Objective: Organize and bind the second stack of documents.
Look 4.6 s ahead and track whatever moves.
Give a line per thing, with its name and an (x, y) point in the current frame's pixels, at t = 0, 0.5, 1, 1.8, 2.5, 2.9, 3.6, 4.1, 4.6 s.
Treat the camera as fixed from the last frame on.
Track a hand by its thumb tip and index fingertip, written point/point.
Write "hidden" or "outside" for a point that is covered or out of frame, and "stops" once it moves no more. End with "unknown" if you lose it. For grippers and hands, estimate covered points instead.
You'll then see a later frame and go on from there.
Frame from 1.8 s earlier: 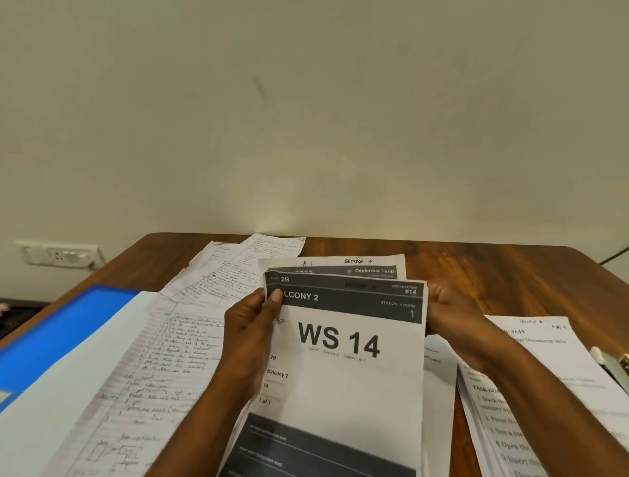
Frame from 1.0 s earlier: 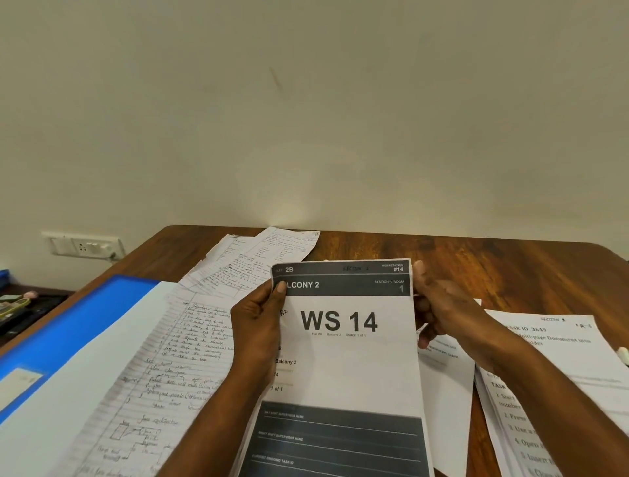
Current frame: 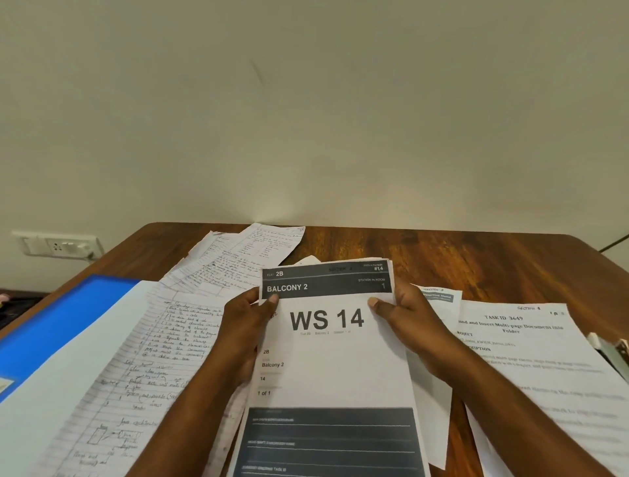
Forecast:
stack of printed pages with WS 14 cover: (330, 362) (323, 367) (326, 378) (321, 374) (328, 379) (332, 379) (342, 365) (338, 366) (288, 347)
printed Organize Napkins sheet: (432, 388) (421, 383) (417, 372) (416, 371) (415, 345) (422, 355) hidden hidden hidden
left hand: (279, 291)/(281, 288) (275, 295)/(281, 292) (277, 309)/(287, 300) (274, 304)/(283, 299) (282, 307)/(292, 295) (286, 303)/(292, 291) (286, 300)/(289, 290) (285, 301)/(288, 291) (229, 288)/(227, 289)
right hand: (369, 294)/(364, 288) (389, 319)/(386, 312) (389, 321)/(410, 295) (401, 326)/(421, 313) (430, 286)/(426, 279) (416, 284)/(407, 275) (391, 290)/(387, 277) (387, 285)/(381, 281) (354, 328)/(355, 320)

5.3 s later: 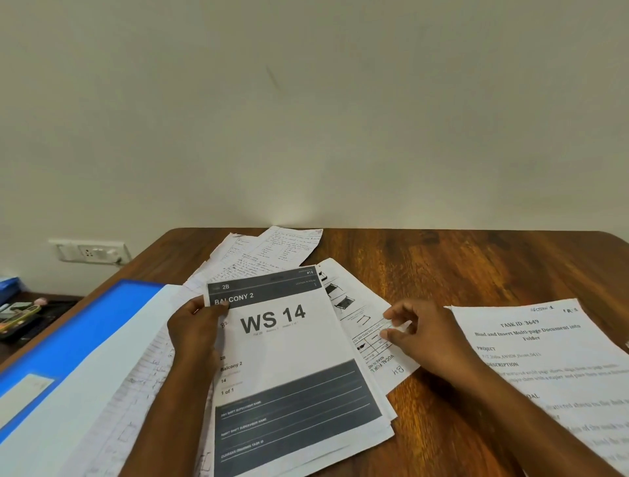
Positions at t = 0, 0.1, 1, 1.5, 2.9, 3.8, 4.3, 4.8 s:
stack of printed pages with WS 14 cover: (284, 352) (283, 353) (290, 359) (290, 366) (342, 371) (342, 357) (357, 327) (358, 271)
assembly instruction sheet with diagrams: (358, 325) (357, 325) (368, 339) (392, 353) (370, 259) hidden hidden hidden
left hand: (230, 298)/(224, 295) (230, 299)/(222, 293) (238, 289)/(234, 289) (245, 289)/(238, 290) (289, 297)/(289, 291) (281, 291)/(273, 286) (301, 290)/(299, 287) (326, 295)/(320, 284)
right hand: (377, 334)/(386, 317) (377, 339)/(391, 312) (388, 342)/(403, 342) (422, 349)/(443, 344) (405, 303)/(398, 293) (401, 288)/(375, 296) (391, 290)/(392, 275) (404, 268)/(413, 255)

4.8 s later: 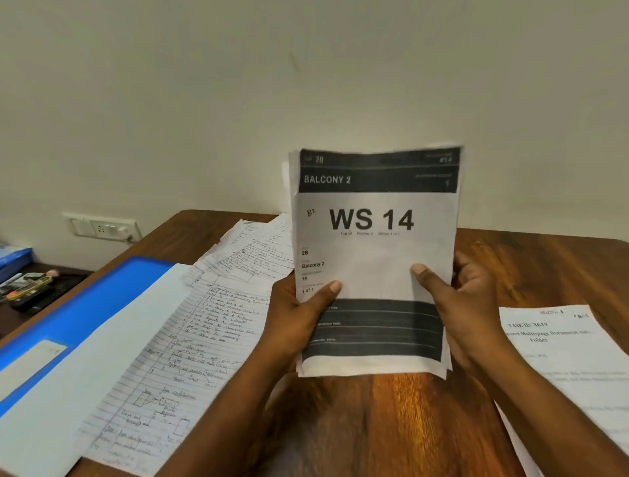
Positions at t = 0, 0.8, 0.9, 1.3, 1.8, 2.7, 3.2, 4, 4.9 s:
stack of printed pages with WS 14 cover: (371, 262) (376, 256) (378, 255) (379, 253) (376, 252) (420, 306) (399, 260) (364, 263) (405, 242)
left hand: (337, 283)/(332, 273) (337, 283)/(323, 271) (337, 285)/(324, 273) (340, 288)/(327, 276) (345, 294)/(329, 282) (320, 299)/(333, 276) (307, 276)/(293, 253) (318, 291)/(294, 284) (356, 305)/(348, 283)
right hand: (418, 261)/(429, 249) (402, 272)/(421, 269) (404, 273)/(422, 267) (399, 279)/(422, 269) (399, 289)/(421, 283) (478, 253)/(486, 208) (482, 240)/(480, 225) (415, 293)/(423, 277) (424, 272)/(434, 252)

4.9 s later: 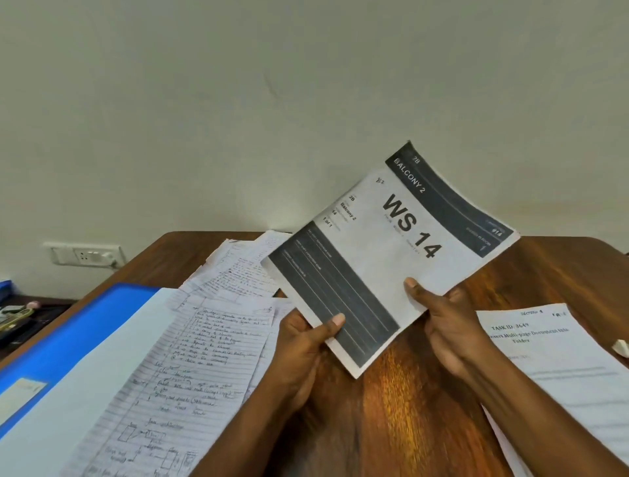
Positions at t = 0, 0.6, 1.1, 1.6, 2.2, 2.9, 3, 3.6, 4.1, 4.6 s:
stack of printed pages with WS 14 cover: (385, 254) (385, 331) (385, 345) (384, 345) (380, 346) (381, 348) (380, 348) (380, 349) (381, 350) (381, 372)
left hand: (341, 319)/(333, 297) (306, 294)/(314, 283) (310, 292)/(312, 288) (334, 306)/(319, 283) (326, 302)/(301, 274) (302, 291)/(295, 294) (300, 291)/(296, 292) (293, 286)/(293, 291) (305, 297)/(300, 296) (319, 310)/(322, 300)
right hand: (405, 283)/(414, 262) (413, 302)/(411, 296) (413, 320)/(408, 317) (411, 325)/(404, 317) (423, 333)/(400, 316) (405, 321)/(403, 317) (410, 323)/(406, 318) (409, 328)/(404, 319) (410, 324)/(404, 317) (349, 313)/(352, 316)

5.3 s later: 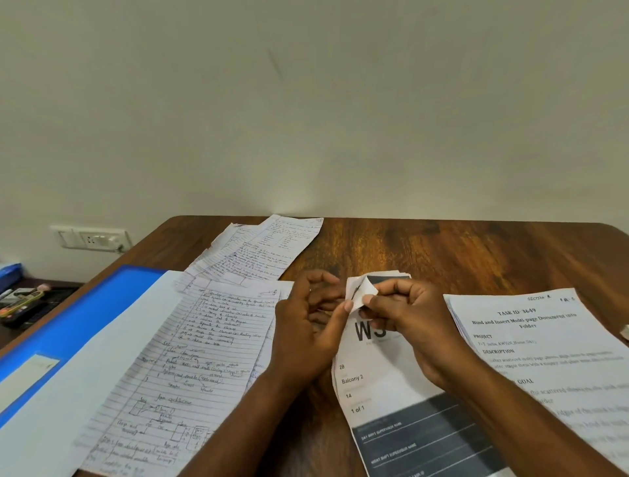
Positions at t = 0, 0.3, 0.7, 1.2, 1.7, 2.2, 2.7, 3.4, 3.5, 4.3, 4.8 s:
stack of printed pages with WS 14 cover: (401, 368) (402, 370) (403, 373) (406, 374) (405, 374) (409, 376) (408, 375) (409, 375) (409, 375) (410, 377) (412, 379)
left hand: (349, 300)/(337, 281) (350, 301)/(333, 269) (360, 309)/(338, 271) (357, 303)/(336, 270) (357, 300)/(337, 274) (375, 319)/(350, 277) (359, 305)/(341, 277) (362, 307)/(349, 293) (361, 308)/(351, 292) (337, 291)/(325, 277) (354, 300)/(334, 269)
right hand: (366, 297)/(367, 294) (367, 299)/(368, 296) (371, 301)/(380, 289) (369, 298)/(378, 293) (356, 297)/(366, 293) (365, 293)/(371, 296) (371, 299)/(379, 293) (362, 305)/(376, 283) (361, 306)/(375, 283) (345, 313)/(360, 276) (340, 326)/(350, 291)

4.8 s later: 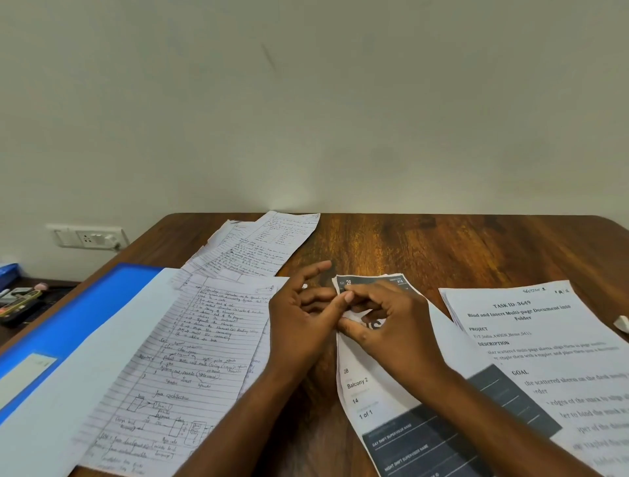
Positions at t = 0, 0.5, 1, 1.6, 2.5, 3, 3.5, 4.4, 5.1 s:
stack of printed pages with WS 14 cover: (407, 372) (391, 374) (377, 392) (378, 403) (384, 409) (346, 376) stops
left hand: (349, 294)/(329, 264) (337, 288)/(328, 263) (337, 289)/(348, 287) (344, 292)/(358, 297) (341, 289)/(347, 294) (283, 272)/(289, 281) (277, 273)/(284, 282) (281, 274)/(285, 280) (282, 274)/(288, 279)
right hand: (335, 320)/(345, 286) (360, 296)/(359, 265) (370, 293)/(363, 268) (359, 308)/(345, 276) (353, 309)/(347, 281) (390, 280)/(394, 273) (400, 273)/(404, 267) (404, 276)/(401, 269) (410, 270)/(405, 265)

